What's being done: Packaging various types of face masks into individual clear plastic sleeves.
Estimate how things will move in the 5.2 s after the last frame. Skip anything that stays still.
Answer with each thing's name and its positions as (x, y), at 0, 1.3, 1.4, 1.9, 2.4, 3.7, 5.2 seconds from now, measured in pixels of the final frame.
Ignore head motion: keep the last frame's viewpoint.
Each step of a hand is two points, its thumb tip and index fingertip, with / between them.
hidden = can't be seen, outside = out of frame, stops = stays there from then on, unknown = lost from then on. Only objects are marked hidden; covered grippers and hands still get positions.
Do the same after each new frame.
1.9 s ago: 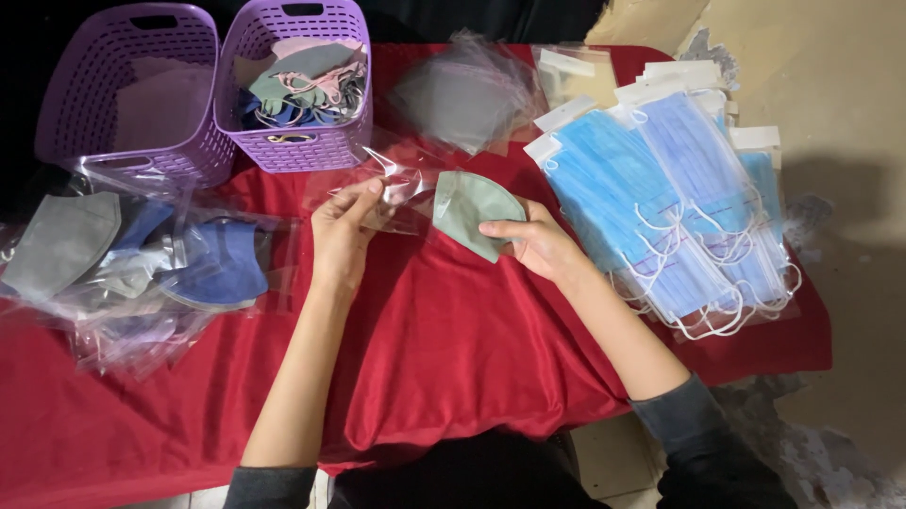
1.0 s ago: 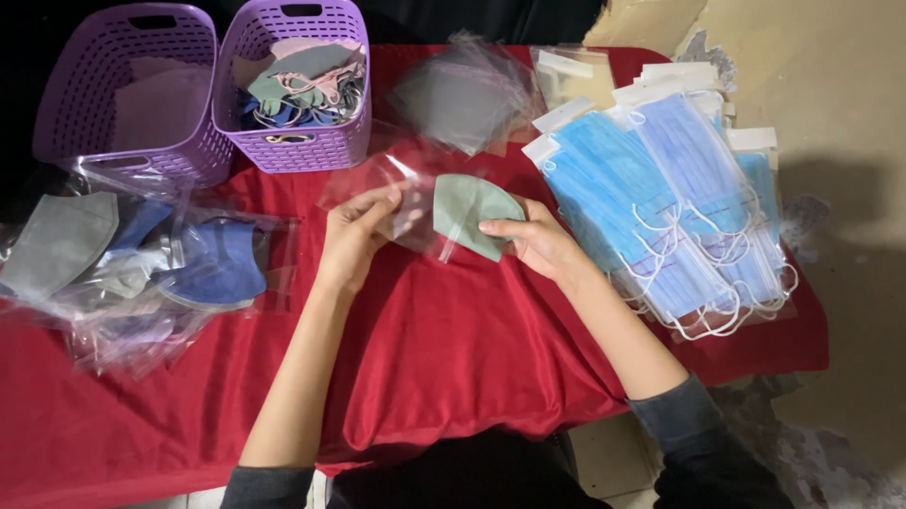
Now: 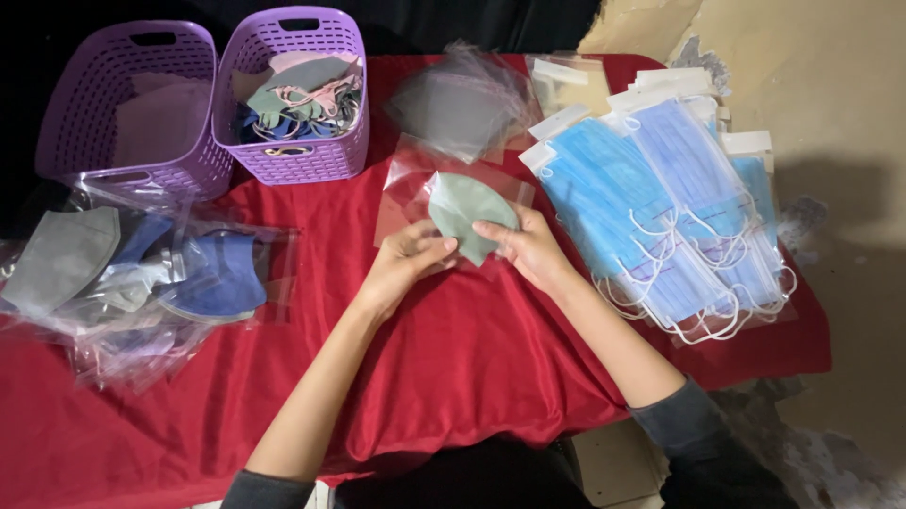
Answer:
light green fabric mask: (471, 213) (292, 159) (197, 158) (111, 231) stops
clear plastic sleeve: (453, 206) (304, 158) (207, 158) (122, 229) stops
grey fabric mask: (309, 73) (309, 73) (309, 73) (309, 73) (309, 73) (417, 224) (413, 229)
left hand: (460, 240)/(454, 222) (336, 180)/(335, 192) (257, 173)/(258, 190) (174, 190)/(184, 171) (293, 102)/(291, 86) (408, 256)/(413, 232) (436, 206)/(457, 170)
right hand: (472, 227)/(475, 209) (480, 216)/(467, 200) (478, 218)/(465, 202) (477, 228)/(463, 213) (454, 256)/(441, 235) (467, 236)/(461, 217) (548, 156)/(503, 172)

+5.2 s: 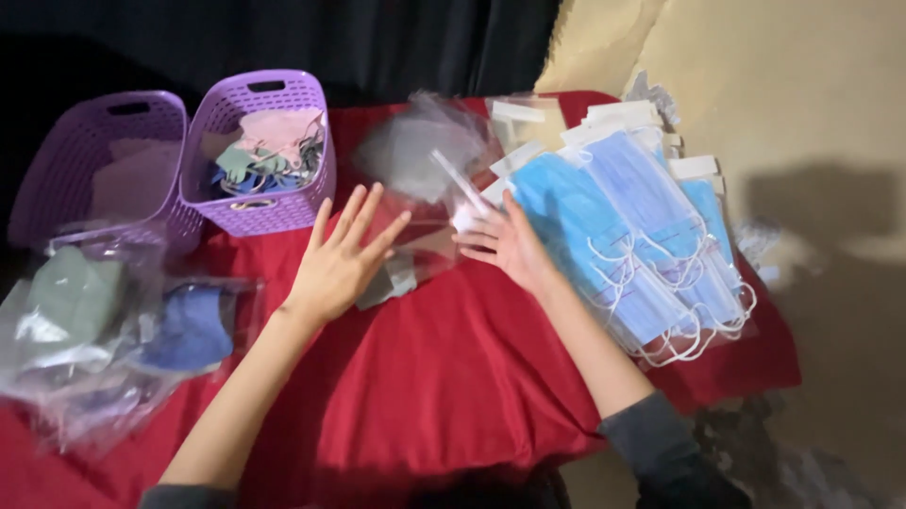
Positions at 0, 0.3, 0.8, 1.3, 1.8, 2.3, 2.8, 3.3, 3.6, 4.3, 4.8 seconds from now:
grey fabric mask: (388, 280) (388, 280) (388, 280) (388, 280) (388, 280) (388, 280) (388, 280) (379, 267) (394, 251) (415, 277) (426, 276)
clear plastic sleeve: (446, 209) (397, 248) (395, 262) (397, 264) (392, 238) (271, 230) (261, 227) (271, 227) (272, 229) (301, 245) (328, 243)
left hand: (391, 248)/(409, 214) (370, 269)/(349, 220) (392, 270)/(396, 251) (379, 262)/(381, 263) (388, 274)/(389, 237) (270, 238)/(285, 222) (256, 236)/(272, 220) (262, 239)/(280, 222) (264, 238)/(280, 222) (298, 241)/(311, 229) (330, 253)/(327, 230)
right hand: (499, 193)/(461, 210) (453, 248)/(445, 236) (443, 249)/(445, 231) (451, 244)/(453, 240) (441, 245)/(439, 243) (412, 280)/(407, 245) (388, 293)/(383, 247) (406, 271)/(402, 265) (425, 259)/(412, 248) (424, 265)/(422, 251) (434, 254)/(429, 249)

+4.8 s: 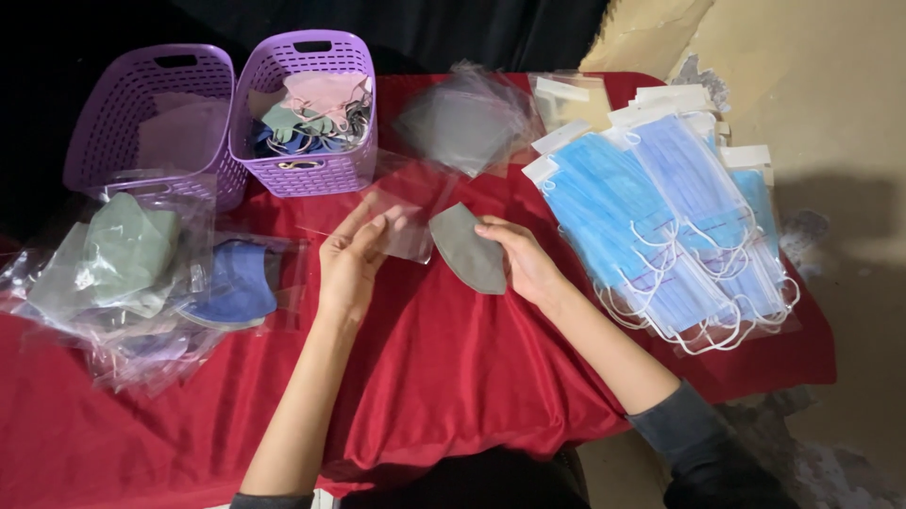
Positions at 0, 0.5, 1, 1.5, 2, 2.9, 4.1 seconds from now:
grey fabric mask: (469, 249) (470, 246) (469, 250) (459, 255) (439, 250) (424, 220) (400, 212)
clear plastic sleeve: (378, 208) (396, 212) (413, 221) (409, 212) (404, 200) (413, 212) (411, 213)
left hand: (381, 218)/(376, 195) (401, 227)/(397, 203) (415, 237)/(408, 202) (439, 249)/(427, 211) (425, 239)/(417, 205) (451, 256)/(440, 242) (404, 224)/(410, 231)
right hand: (477, 227)/(471, 222) (478, 227)/(474, 220) (472, 229)/(472, 218) (468, 230)/(468, 226) (460, 244)/(456, 226) (469, 238)/(466, 230) (470, 232)/(463, 225)

